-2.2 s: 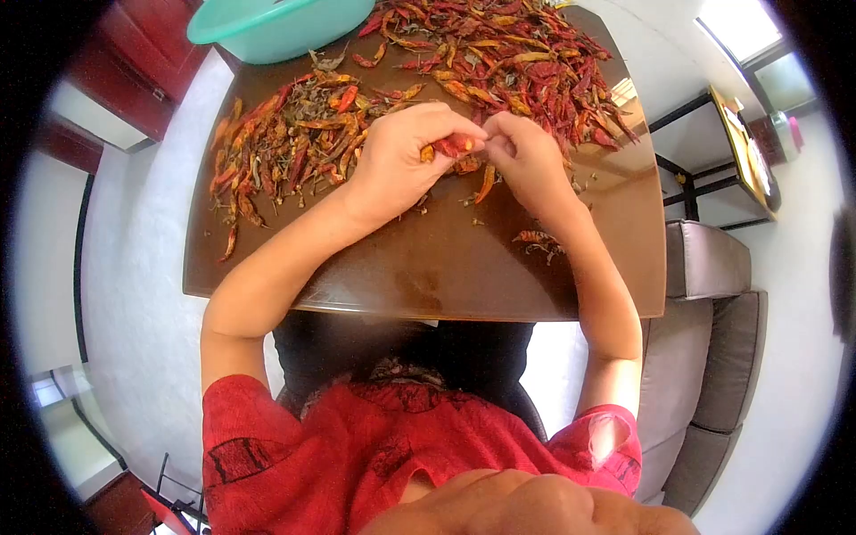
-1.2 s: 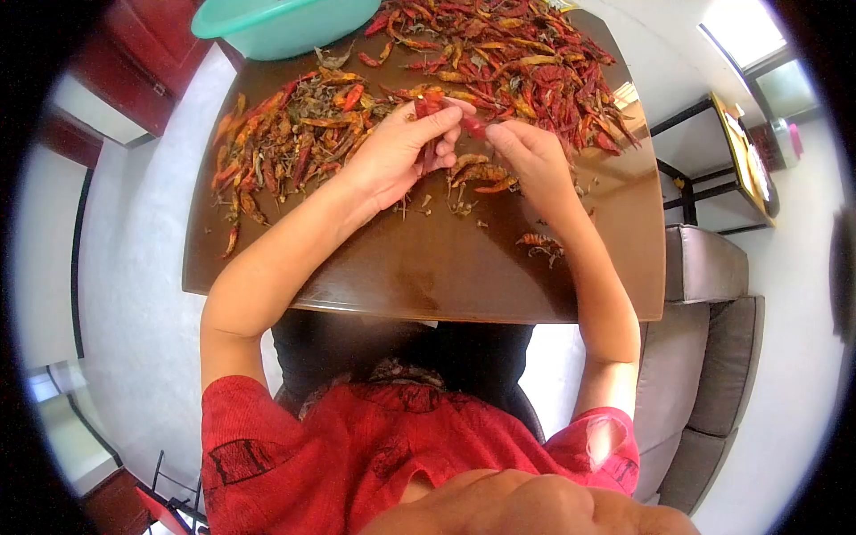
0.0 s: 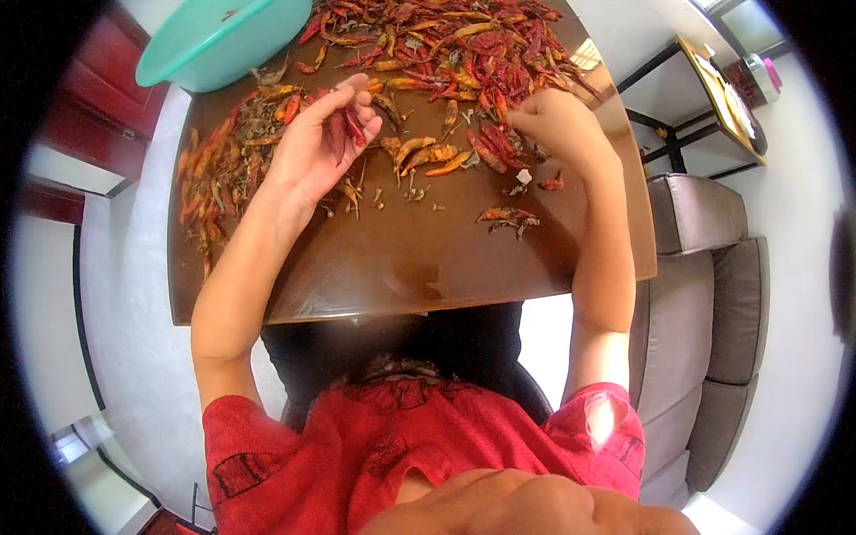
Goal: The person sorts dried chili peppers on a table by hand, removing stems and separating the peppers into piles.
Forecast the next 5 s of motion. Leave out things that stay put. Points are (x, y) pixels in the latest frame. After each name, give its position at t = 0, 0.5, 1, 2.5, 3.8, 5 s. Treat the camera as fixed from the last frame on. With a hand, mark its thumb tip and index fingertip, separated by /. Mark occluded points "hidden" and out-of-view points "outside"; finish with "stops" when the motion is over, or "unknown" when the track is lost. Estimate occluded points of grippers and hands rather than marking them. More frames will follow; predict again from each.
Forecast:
bunch of dried red chilies: (345, 127) (358, 140) (373, 146) (390, 134) (227, 10) hidden
red dried chili: hidden (503, 113) (425, 110) (425, 152) hidden hidden
left hand: (345, 85)/(362, 79) (371, 101)/(389, 99) (394, 117)/(412, 112) (419, 133)/(422, 141) outside (424, 136)/(441, 121)
right hand: (511, 117)/(532, 124) (513, 136)/(528, 140) (442, 118)/(445, 141) (444, 117)/(447, 122) (507, 156)/(518, 144) (550, 84)/(552, 84)

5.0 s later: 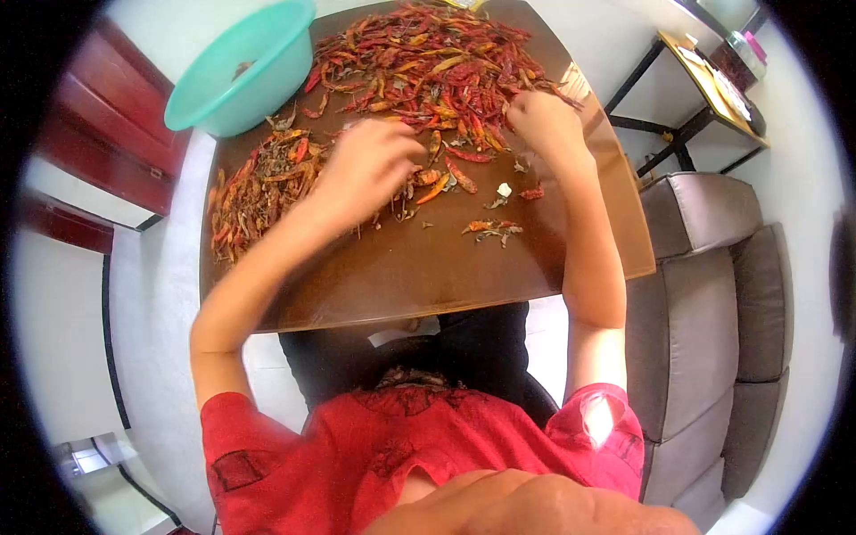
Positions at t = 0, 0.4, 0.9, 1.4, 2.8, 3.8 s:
bunch of red and orange dried chilies: hidden hidden hidden (392, 163) (348, 154) (352, 158)
cluster of yellow-orange dried chilies: (425, 182) (382, 179) (337, 178) (337, 178) hidden hidden
red-orange dried chili: hidden hidden hidden hidden (472, 138) (382, 167)
left hand: (404, 164)/(416, 150) (372, 183)/(387, 173) (433, 201)/(439, 180) (386, 175)/(393, 170) (361, 150)/(362, 157) (367, 156)/(385, 159)
right hand: (514, 102)/(519, 102) (491, 151)/(506, 149) (461, 150)/(471, 147) (394, 182)/(409, 186) (468, 126)/(482, 134) (400, 175)/(406, 186)

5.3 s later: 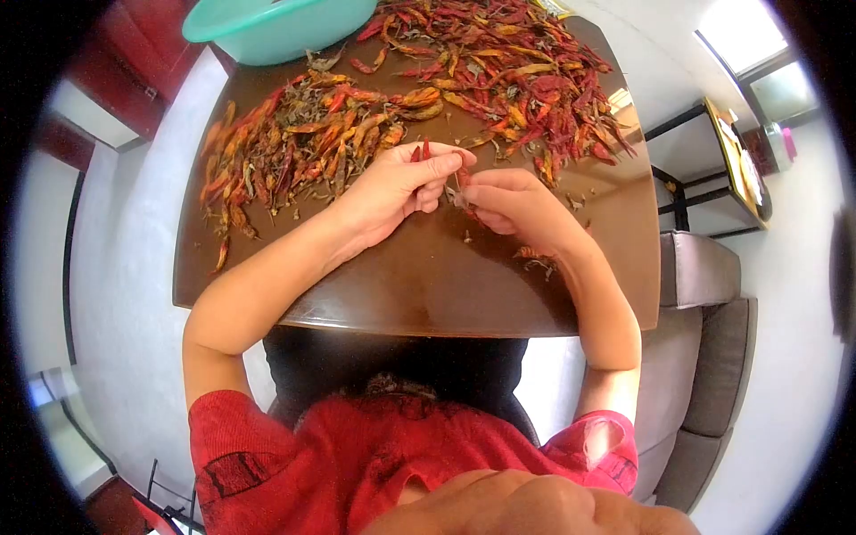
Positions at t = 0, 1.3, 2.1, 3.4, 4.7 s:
bunch of red and orange dried chilies: (423, 154) (423, 156) (441, 166) (433, 171) (435, 175)
small red dried chili: (463, 178) (445, 170) hidden hidden hidden
left hand: (457, 159)/(470, 165) (434, 134)/(449, 141) (467, 170)/(475, 160) (458, 161)/(460, 169) (458, 159)/(466, 164)
right hand: (470, 190)/(471, 210) (488, 171)/(490, 169) (468, 186)/(460, 184) (528, 141)/(514, 142) (583, 156)/(589, 166)

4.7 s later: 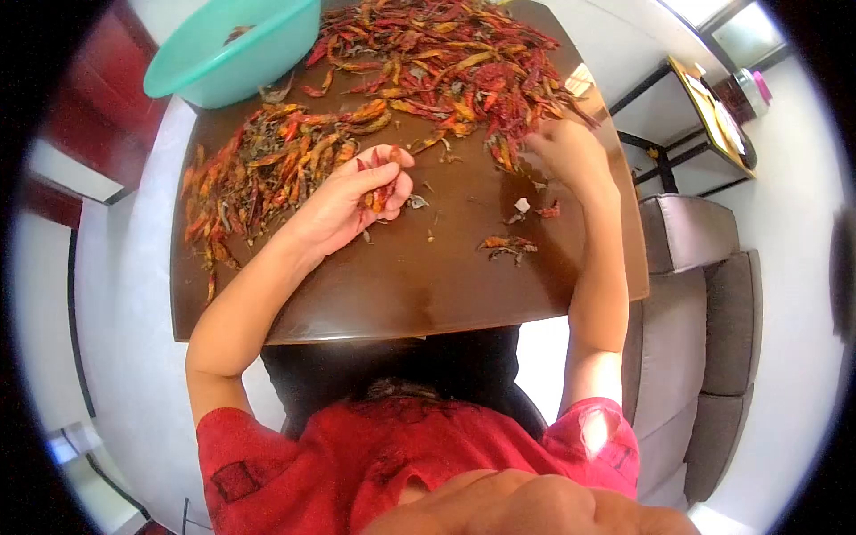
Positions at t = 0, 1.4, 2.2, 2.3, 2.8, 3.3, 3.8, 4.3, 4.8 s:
bunch of red and orange dried chilies: (380, 183) (369, 183) (396, 213) (396, 210) (361, 170) (364, 175) (347, 165) (379, 179) (376, 193)
reddish-brown dried chili: hidden (408, 173) (427, 212) (422, 209) hidden hidden hidden hidden hidden
curved orange dried chili: hidden hidden hidden hidden (470, 120) (410, 161) (393, 160) hidden hidden
left hand: (398, 164)/(408, 167) (397, 161)/(410, 171) (425, 217)/(423, 229) (424, 211)/(421, 226) (384, 144)/(386, 156) (396, 158)/(408, 159) (375, 141)/(364, 156) (391, 191)/(386, 184) (374, 205)/(365, 192)
right hand: (534, 135)/(544, 145) (414, 178)/(410, 198) (431, 181)/(450, 203) (440, 172)/(463, 196) (472, 132)/(482, 141) (424, 173)/(417, 193) (424, 199)/(425, 204) (447, 79)/(451, 78) (391, 107)/(387, 103)

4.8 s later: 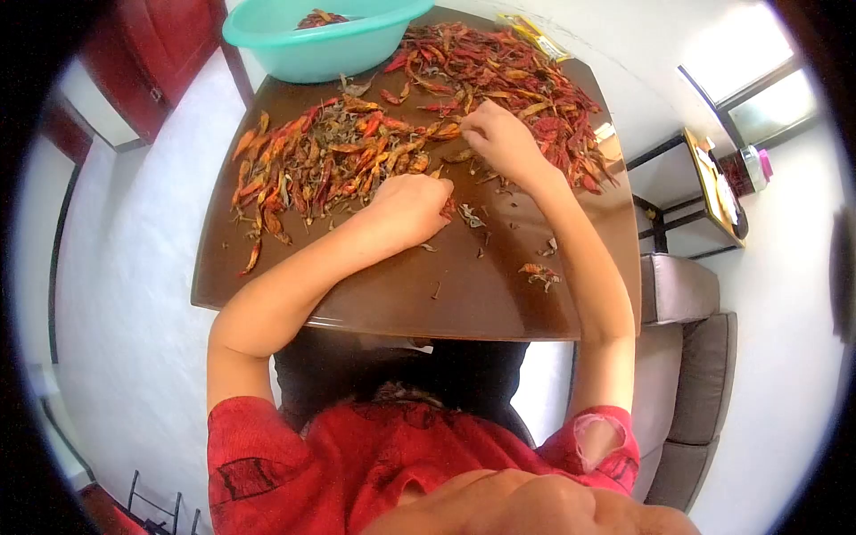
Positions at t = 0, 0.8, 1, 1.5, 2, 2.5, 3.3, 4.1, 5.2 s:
bunch of red and orange dried chilies: (447, 206) (443, 206) (439, 171) (437, 168) (436, 166) (434, 166) (464, 185) (431, 197) (435, 169)
thin red dried chili: hidden hidden hidden hidden hidden hidden (491, 165) (434, 206) hidden
left hand: (444, 216)/(436, 203) (439, 207)/(433, 198) (465, 170)/(456, 160) (471, 159)/(468, 161) (469, 156)/(472, 155) (465, 152)/(468, 157) (459, 185)/(481, 160) (424, 194)/(439, 186) (465, 156)/(461, 167)
right hand: (471, 135)/(467, 130) (500, 155)/(481, 153) (503, 166)/(491, 161) (504, 167)/(494, 158) (503, 165)/(488, 168) (490, 179)/(487, 184) (516, 169)/(515, 157) (517, 170)/(520, 162) (462, 200)/(462, 208)

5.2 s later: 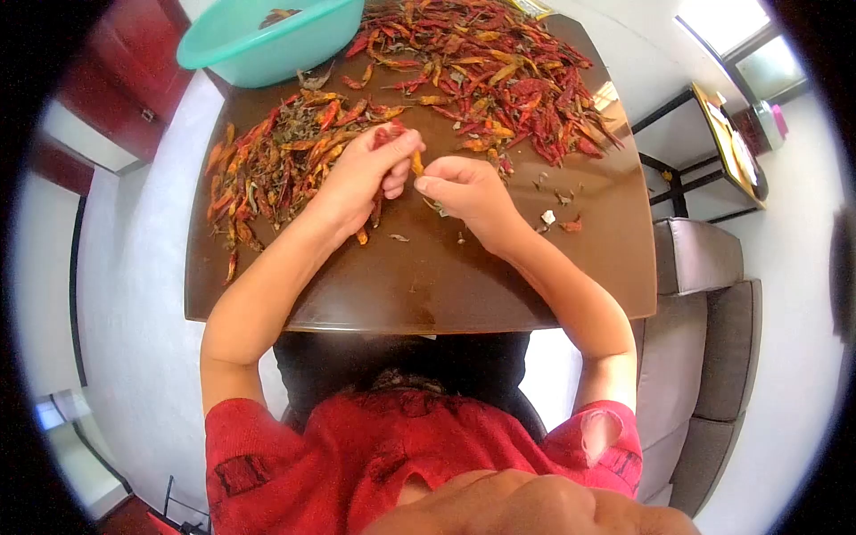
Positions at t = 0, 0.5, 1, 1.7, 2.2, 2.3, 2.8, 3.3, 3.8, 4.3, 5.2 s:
bunch of red and orange dried chilies: (385, 154) (378, 161) (379, 165) (383, 170) (384, 163) (384, 161) (393, 167) (391, 168) (387, 155) (368, 131) (377, 145)
yellow-orange dried chili: (417, 163) (390, 154) (391, 155) (395, 160) hidden hidden hidden hidden hidden hidden hidden
crimson dried chili: hidden hidden hidden (484, 139) (434, 154) (430, 151) (418, 169) (406, 166) hidden hidden hidden
curved dull red dried chili: hidden hidden hidden hidden (469, 133) (469, 133) (469, 133) (464, 134) (428, 159) hidden hidden
left hand: (416, 134)/(416, 147) (383, 121)/(390, 132) (387, 126)/(396, 137) (395, 132)/(405, 139) (420, 135)/(441, 136) (421, 137)/(439, 140) (423, 144)/(429, 162) (414, 140)/(422, 147) (418, 137)/(430, 140) (384, 129)/(380, 106) (413, 133)/(421, 130)
right hand: (422, 184)/(424, 192) (476, 128)/(470, 120) (486, 143)/(480, 137) (504, 149)/(504, 138) (449, 149)/(432, 162) (442, 151)/(426, 161) (419, 202)/(424, 204) (492, 132)/(483, 122) (442, 160)/(432, 176) (538, 153)/(546, 155) (484, 146)/(481, 153)

